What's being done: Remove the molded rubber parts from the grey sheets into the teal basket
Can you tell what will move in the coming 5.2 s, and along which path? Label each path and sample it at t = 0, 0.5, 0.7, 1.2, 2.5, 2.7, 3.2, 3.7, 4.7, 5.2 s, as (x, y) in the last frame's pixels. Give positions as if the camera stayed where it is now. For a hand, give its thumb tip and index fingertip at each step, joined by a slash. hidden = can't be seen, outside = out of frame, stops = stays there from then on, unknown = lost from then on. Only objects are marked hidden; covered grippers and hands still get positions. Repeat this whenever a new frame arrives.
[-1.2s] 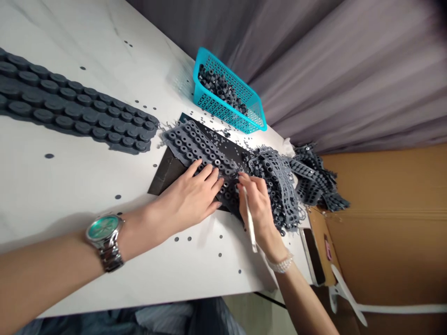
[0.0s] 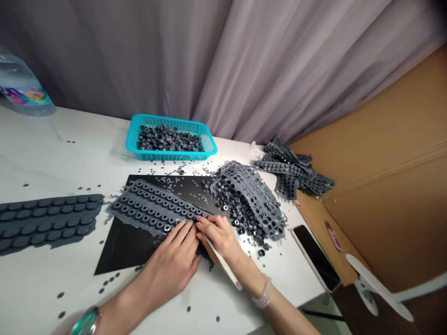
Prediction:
white pen-shaped tool: (221, 260) (225, 269) (223, 268) (223, 270) (222, 265) (218, 265) (217, 268) (222, 267) (229, 258) (224, 251)
right hand: (200, 233)/(195, 226) (204, 236)/(196, 228) (202, 238)/(195, 228) (200, 238)/(196, 233) (200, 238)/(196, 229) (199, 237)/(196, 231) (199, 238)/(197, 233) (200, 239)/(199, 233) (208, 232)/(204, 222) (216, 221)/(211, 216)

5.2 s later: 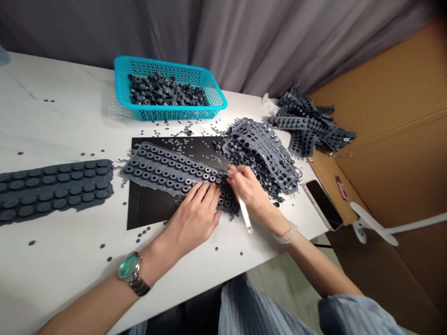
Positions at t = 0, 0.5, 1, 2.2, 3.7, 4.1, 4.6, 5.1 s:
white pen-shaped tool: (242, 205) (250, 219) (240, 219) (251, 205) (252, 226) (244, 226) (272, 216) (255, 230)
left hand: (220, 211)/(220, 189) (220, 211)/(220, 189) (220, 210)/(220, 189) (220, 211)/(221, 189) (219, 211)/(220, 189) (219, 211)/(220, 189) (219, 211)/(224, 189) (219, 211)/(228, 193)
right hand: (233, 180)/(226, 175) (225, 198)/(218, 190) (225, 194)/(219, 188) (241, 181)/(235, 173) (231, 201)/(225, 193) (227, 200)/(223, 195) (251, 192)/(248, 182) (235, 204)/(231, 195)

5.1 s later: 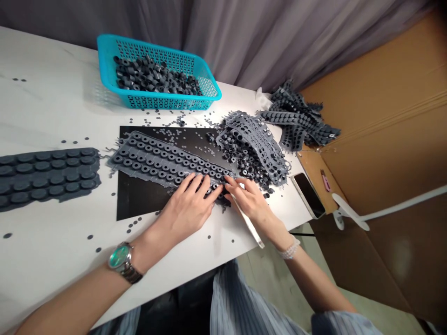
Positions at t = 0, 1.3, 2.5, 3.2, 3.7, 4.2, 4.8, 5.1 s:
white pen-shaped tool: (246, 219) (239, 217) (249, 223) (252, 222) (243, 219) (259, 212) (249, 213) (244, 212)
right hand: (228, 195)/(223, 187) (227, 194)/(221, 187) (233, 197)/(226, 188) (235, 198)/(228, 187) (232, 195)/(227, 188) (243, 189)/(238, 180) (233, 190)/(229, 182) (234, 190)/(227, 183)

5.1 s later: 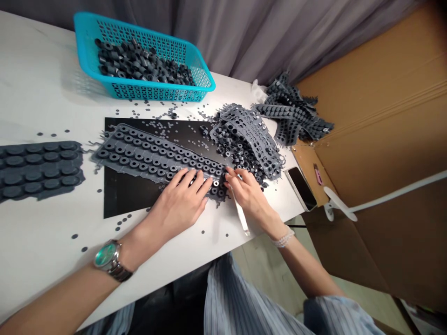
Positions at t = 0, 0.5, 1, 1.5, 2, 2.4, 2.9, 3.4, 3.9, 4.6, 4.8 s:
white pen-shaped tool: (239, 207) (260, 197) (267, 218) (273, 229) (263, 212) (262, 214) (254, 212) (254, 212) (255, 213) (273, 207) (253, 177)
grey rubber sheet with rings: (161, 158) (164, 160) (179, 164) (182, 160) (185, 157) (122, 78) outside outside stops
grey rubber sheet with round bumps: (40, 169) (40, 169) (40, 169) (40, 169) (40, 169) (40, 169) (40, 169) (40, 169) outside (135, 166) (131, 168)
left hand: (206, 196)/(212, 178) (206, 196)/(213, 177) (180, 164)/(182, 149) unknown
right hand: (228, 184)/(222, 178) (246, 175)/(244, 166) (255, 196)/(252, 186) (261, 209)/(250, 199) (258, 202)/(250, 193) (256, 204)/(247, 195) (252, 205)/(243, 196) unknown

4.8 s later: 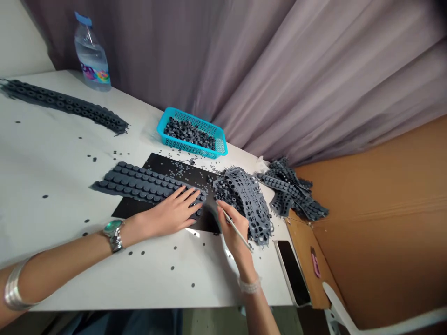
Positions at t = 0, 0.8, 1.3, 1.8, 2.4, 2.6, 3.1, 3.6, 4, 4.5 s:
white pen-shaped tool: (237, 230) (219, 239) (216, 232) (220, 248) (223, 246) (217, 248) (216, 241) (217, 249) (214, 246) (211, 247)
left hand: (195, 219)/(202, 204) (196, 231)/(204, 210) stops
right hand: (220, 210)/(216, 203) (208, 215)/(203, 207) (213, 209)/(208, 203) (207, 220)/(202, 214) (213, 219)/(207, 210) (206, 223)/(200, 214) (215, 217)/(210, 207) (206, 222)/(201, 213) stops

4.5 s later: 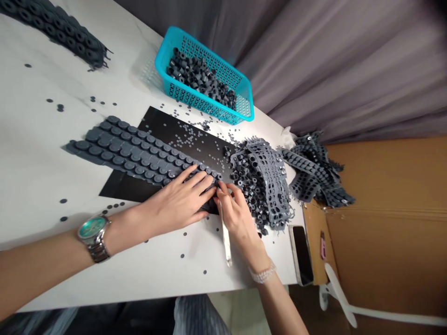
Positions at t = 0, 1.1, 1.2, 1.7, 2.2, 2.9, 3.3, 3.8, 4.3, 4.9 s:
white pen-shaped tool: (225, 233) (227, 219) (224, 218) (235, 228) (225, 232) (233, 233) (223, 232) (234, 214) (222, 218) (231, 229)
left hand: (209, 209)/(213, 189) (208, 211)/(210, 190) (208, 211)/(212, 187) (208, 211)/(212, 187) (208, 211)/(212, 187) (207, 210)/(208, 188) (207, 209)/(208, 188) (206, 209)/(207, 187) (205, 210)/(206, 188) (205, 209)/(203, 190)
right hand: (219, 202)/(212, 190) (215, 192)/(210, 184) (218, 190)/(212, 182) (219, 197)/(213, 189) (215, 198)/(209, 189) (215, 201)/(210, 191) (215, 199)/(207, 189) (220, 188)/(215, 178) (209, 190)/(203, 183) (212, 196)/(206, 188)

